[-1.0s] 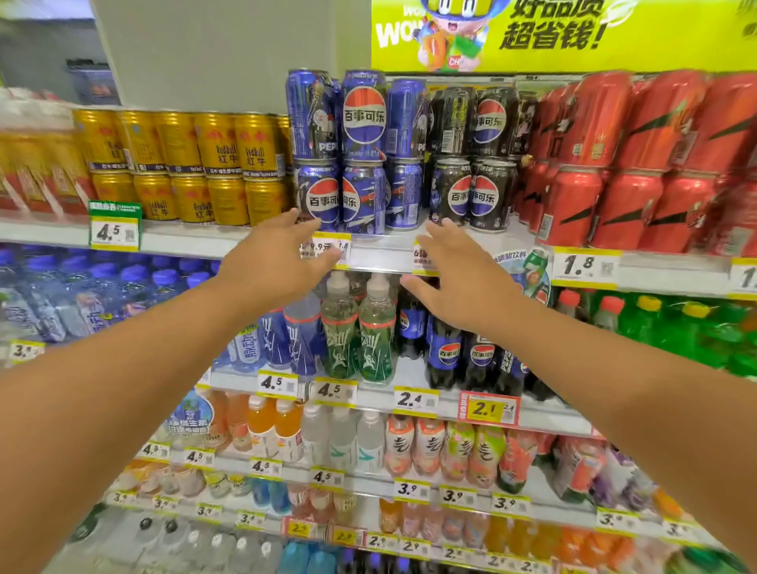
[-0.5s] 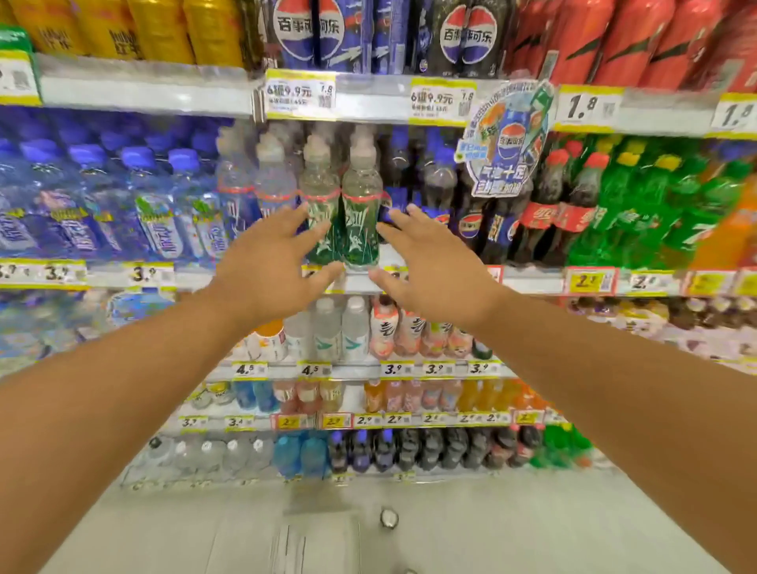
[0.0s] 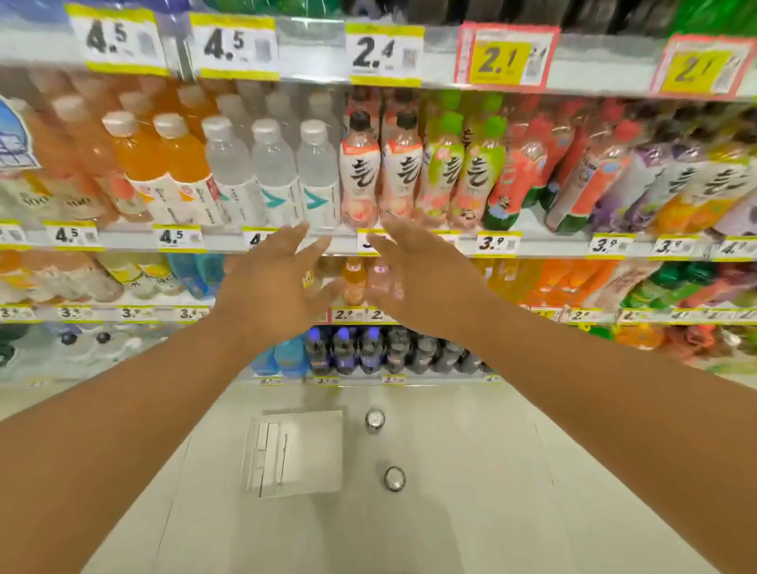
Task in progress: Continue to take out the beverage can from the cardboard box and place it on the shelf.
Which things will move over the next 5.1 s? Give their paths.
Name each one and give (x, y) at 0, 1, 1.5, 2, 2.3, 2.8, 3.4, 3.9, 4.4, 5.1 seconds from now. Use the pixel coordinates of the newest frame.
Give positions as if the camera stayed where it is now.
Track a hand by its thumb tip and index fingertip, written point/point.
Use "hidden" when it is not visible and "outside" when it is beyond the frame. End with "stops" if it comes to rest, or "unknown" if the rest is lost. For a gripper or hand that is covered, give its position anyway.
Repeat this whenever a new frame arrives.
blue Pepsi can: (375, 420) (375, 420) (375, 420) (375, 420) (375, 419) (359, 382) (318, 107) outside hidden hidden
blue Pepsi can: (394, 478) (394, 478) (394, 478) (394, 478) (392, 474) (409, 419) (491, 99) hidden hidden hidden
left hand: (342, 280)/(325, 239) (380, 422)/(371, 395) (385, 432)/(374, 405) (385, 431)/(372, 413) (385, 430)/(376, 413) (377, 396)/(361, 371) (371, 113)/(318, 84) outside unknown
right hand: (367, 284)/(373, 229) (392, 445)/(398, 412) (393, 480)/(394, 440) (391, 502)/(387, 464) (389, 493)/(386, 463) (397, 438)/(404, 402) (427, 170)/(444, 113) unknown

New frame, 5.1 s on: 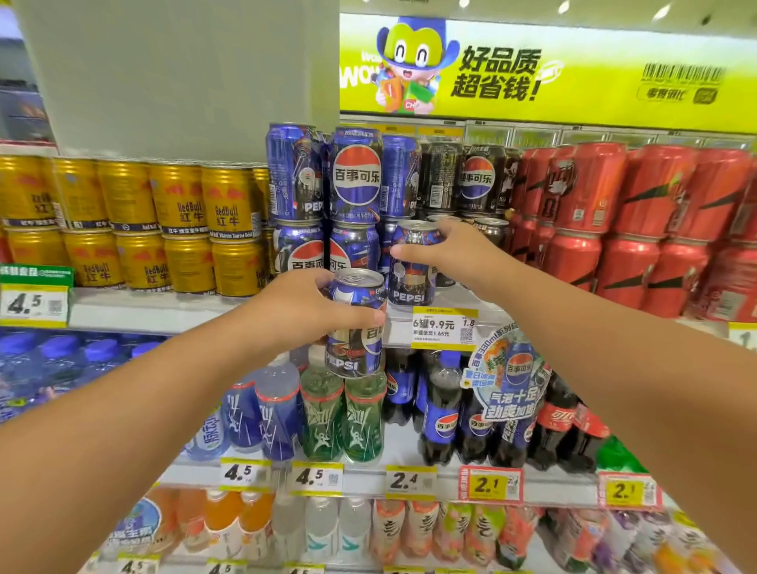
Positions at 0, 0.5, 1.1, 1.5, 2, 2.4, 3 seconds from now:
blue Pepsi can: (355, 322) (352, 329) (373, 313) (389, 309) (439, 165) (424, 163) (416, 178)
left hand: (387, 313)/(370, 292) (383, 320)/(362, 303) (409, 301)/(384, 286) (398, 299)/(362, 265) (349, 360)/(340, 295) (347, 371)/(342, 305) (347, 366)/(339, 300)
right hand: (393, 243)/(425, 224) (405, 239)/(445, 219) (359, 359)/(370, 311) (363, 326)/(403, 316) (401, 168)/(422, 158) (388, 165)/(409, 162) (385, 174)/(429, 163)

